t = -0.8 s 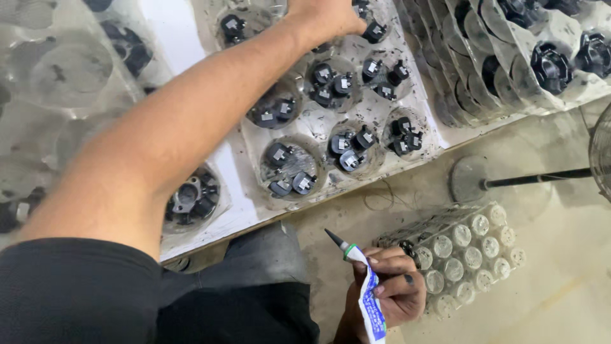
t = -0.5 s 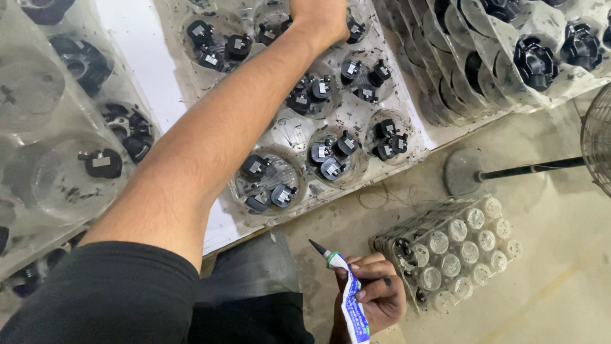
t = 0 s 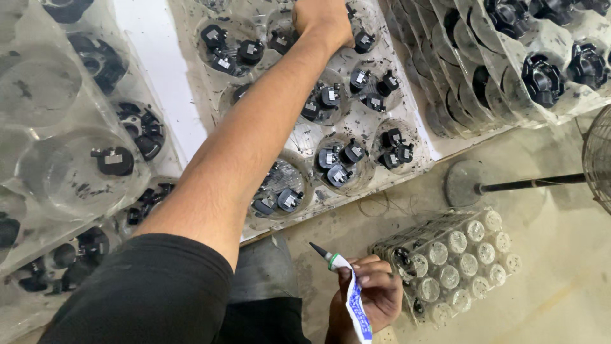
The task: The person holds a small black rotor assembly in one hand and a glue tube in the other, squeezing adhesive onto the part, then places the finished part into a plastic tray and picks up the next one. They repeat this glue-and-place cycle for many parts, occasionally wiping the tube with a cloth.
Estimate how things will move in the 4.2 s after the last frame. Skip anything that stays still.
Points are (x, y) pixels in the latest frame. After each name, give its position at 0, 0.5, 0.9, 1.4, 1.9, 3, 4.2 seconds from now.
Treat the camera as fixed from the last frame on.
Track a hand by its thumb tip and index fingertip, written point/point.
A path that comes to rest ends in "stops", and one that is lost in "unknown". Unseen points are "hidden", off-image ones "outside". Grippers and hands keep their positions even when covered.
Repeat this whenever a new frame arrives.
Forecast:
white and blue glue tube: (352, 293) (351, 286) (338, 254) (278, 241) (265, 256) (254, 336) outside
small black rotor part with metal tab: (115, 161) (115, 161) (115, 161) (115, 161) (115, 161) (120, 248) (144, 284)
left hand: (351, 46)/(333, 21) (278, 26)/outside outside outside (51, 198)/(46, 159) (131, 277)/(128, 216) (124, 301)/(168, 258)
right hand: (343, 265)/(362, 282) (337, 263)/(357, 275) (339, 241)/(346, 251) (272, 227)/(282, 222) (254, 246)/(273, 243) (245, 296)/(286, 316) (189, 323)/outside

